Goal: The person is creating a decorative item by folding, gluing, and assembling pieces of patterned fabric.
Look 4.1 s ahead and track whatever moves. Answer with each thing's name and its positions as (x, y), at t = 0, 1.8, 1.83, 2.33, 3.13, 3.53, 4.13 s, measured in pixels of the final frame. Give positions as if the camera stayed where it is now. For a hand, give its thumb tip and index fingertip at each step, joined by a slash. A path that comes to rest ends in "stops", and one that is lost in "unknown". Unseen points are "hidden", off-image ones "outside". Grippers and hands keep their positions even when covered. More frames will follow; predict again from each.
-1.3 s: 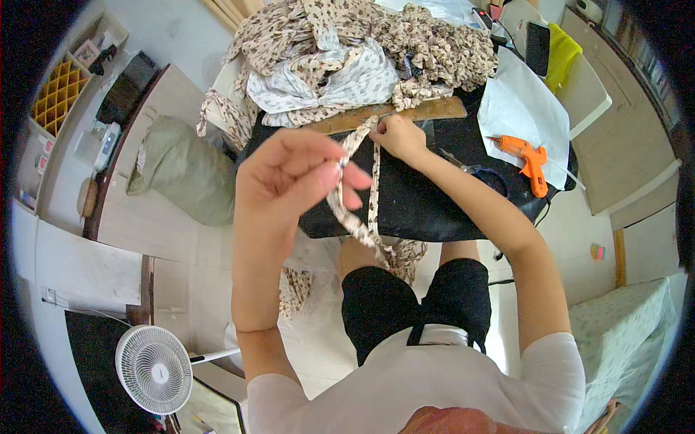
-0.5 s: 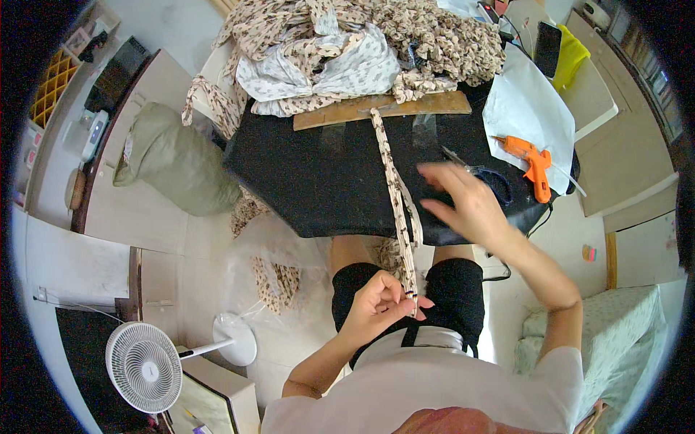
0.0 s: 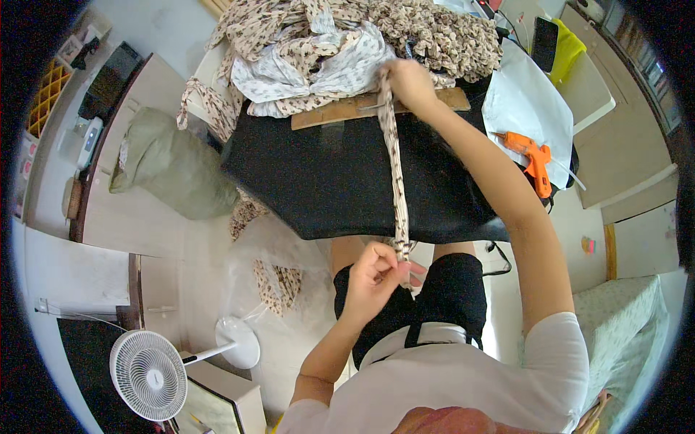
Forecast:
patterned fabric strip: (397, 190) (405, 232) (407, 233) (405, 217) (341, 216) (384, 205) (371, 215)
left hand: (403, 266)/(390, 266) (395, 354)/(382, 348) (406, 351)/(395, 342) (408, 311)/(414, 305) (346, 172)/(365, 181) (383, 232)/(402, 239) (362, 255)/(387, 266)
right hand: (388, 73)/(383, 72) (410, 277)/(402, 288) (408, 277)/(402, 285) (407, 263)/(401, 266) (400, 325)/(402, 324) (403, 286)/(398, 263) (405, 244)/(385, 258)

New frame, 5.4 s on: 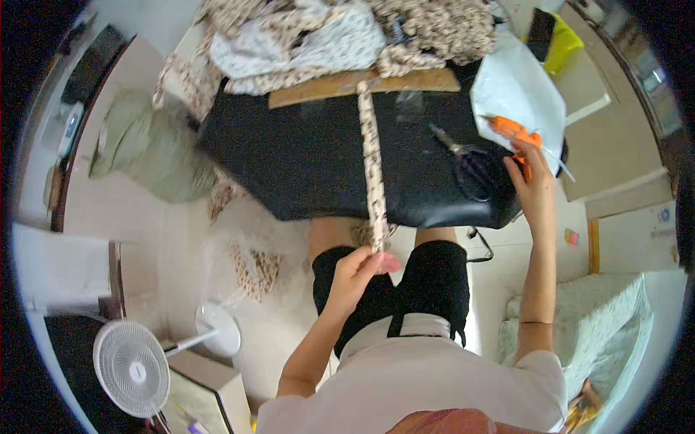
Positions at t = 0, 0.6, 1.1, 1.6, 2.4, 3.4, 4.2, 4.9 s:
patterned fabric strip: (374, 179) (366, 172) (293, 140) (324, 142) (356, 161) (345, 162) (358, 167) (364, 173)
orange hot glue gun: (518, 135) (523, 140) (539, 122) (529, 131) (531, 143) (572, 123) (628, 259) (591, 226)
left hand: (379, 255)/(389, 256) (369, 266)/(379, 257) (284, 196)/(305, 196) (295, 222)/(307, 223) (348, 248)/(355, 245) (331, 247)/(343, 247) (355, 259)/(363, 258) (367, 262)/(377, 262)
right hand: (512, 161)/(519, 147) (528, 154)/(535, 165) (541, 131)/(528, 138) (530, 135)/(522, 146) (538, 156)/(540, 165) (582, 133)/(562, 138) (612, 269)/(614, 260) (565, 250)/(570, 232)

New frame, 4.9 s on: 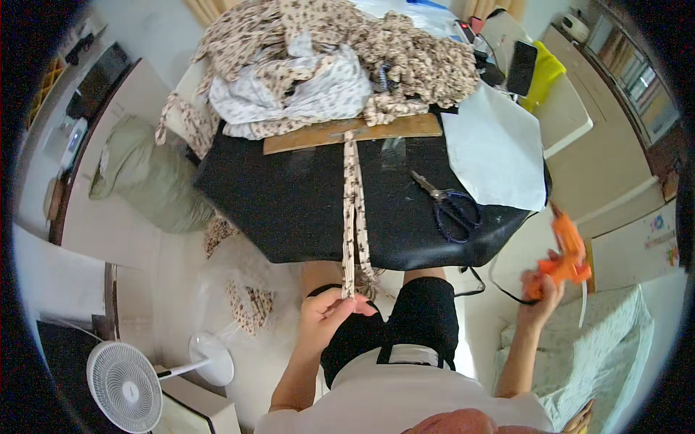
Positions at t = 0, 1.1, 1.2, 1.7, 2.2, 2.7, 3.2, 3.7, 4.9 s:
patterned fabric strip: (349, 219) (361, 217) (362, 218) (362, 219) stops
orange hot glue gun: (571, 252) (394, 135) (395, 136) (405, 167) (404, 164) (416, 192) (418, 211) (415, 217) (428, 292)
left hand: (352, 301)/(362, 301) (366, 319)/(372, 310) (367, 320)/(373, 311) stops
right hand: (546, 278)/(552, 260) (385, 146)/(396, 154) (387, 148)/(397, 156) (397, 178)/(406, 186) (395, 177)/(409, 188) (407, 210)/(417, 204) (407, 229)/(425, 231) (407, 237)/(421, 235) (427, 314)/(443, 300)

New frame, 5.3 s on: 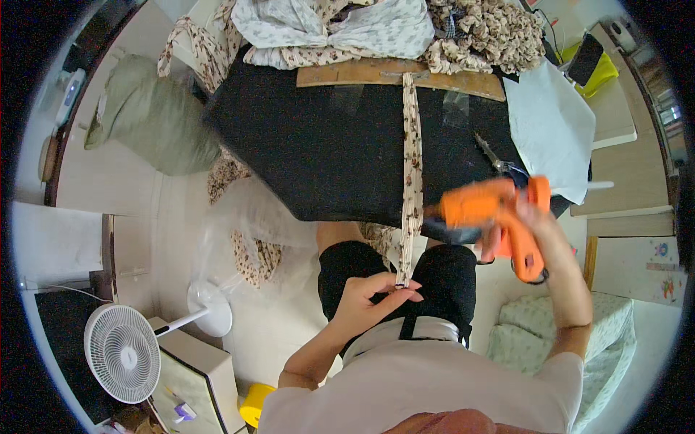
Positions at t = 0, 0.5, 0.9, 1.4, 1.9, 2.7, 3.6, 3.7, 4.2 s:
orange hot glue gun: (500, 206) (464, 82) (466, 88) (483, 152) (478, 149) (485, 253) (478, 278) (484, 261) (480, 84)
right hand: (516, 207)/(487, 214) (455, 86)/(458, 100) (456, 95)/(466, 113) (477, 162)/(482, 177) (469, 163)/(478, 173) (480, 279)/(504, 271) (478, 302)/(494, 292) (483, 278)/(483, 276) (481, 70)/(463, 86)

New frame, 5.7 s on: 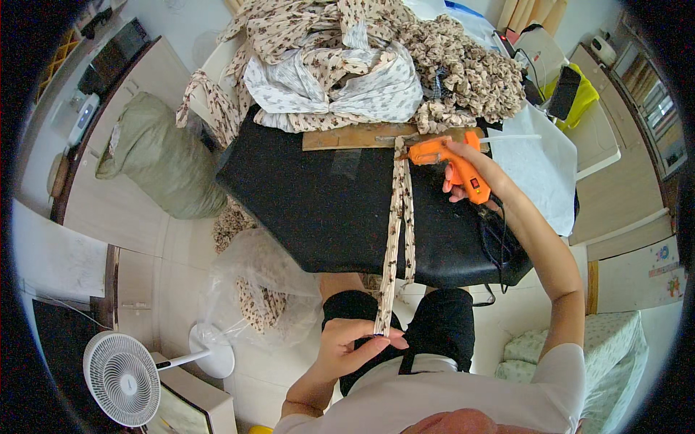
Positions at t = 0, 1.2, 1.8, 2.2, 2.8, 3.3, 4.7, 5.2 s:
orange hot glue gun: (451, 155) (456, 188) (458, 204) (461, 219) (462, 240) (462, 258) (459, 302) (455, 341)
right hand: (453, 141)/(442, 160) (458, 176)/(446, 193) (463, 193)/(457, 224) (464, 210)/(454, 235) (467, 234)/(452, 255) (467, 254)/(449, 270) (468, 305)/(443, 304) (452, 344)/(455, 328)

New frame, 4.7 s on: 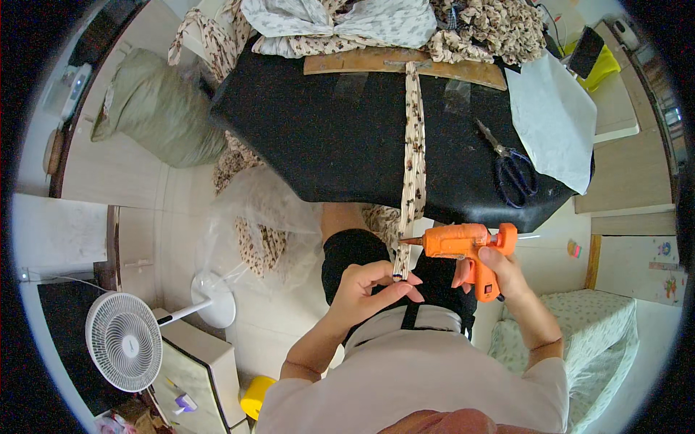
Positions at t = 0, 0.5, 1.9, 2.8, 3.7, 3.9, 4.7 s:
patterned fabric strip: (414, 171) (415, 171) (407, 172) (403, 164) (397, 161) (398, 163) (405, 164)
orange hot glue gun: (472, 244) (465, 288) (465, 214) (461, 84) (580, 137) (575, 128) (554, 130)
blue-handled scissors: (507, 159) (507, 159) (507, 159) (507, 159) (507, 159) (507, 159) (514, 174)
left hand: (406, 288)/(414, 282) (409, 285)/(417, 282) (406, 288)/(412, 284) (395, 283)/(403, 273) (392, 271)/(399, 266) (394, 272)/(400, 266) (397, 267)/(406, 260)
right hand: (483, 248)/(453, 246) (461, 292)/(465, 274) (470, 221)/(444, 216) (464, 74)/(448, 92) (591, 131)/(571, 142) (590, 123)/(563, 129) (524, 210)/(524, 184)

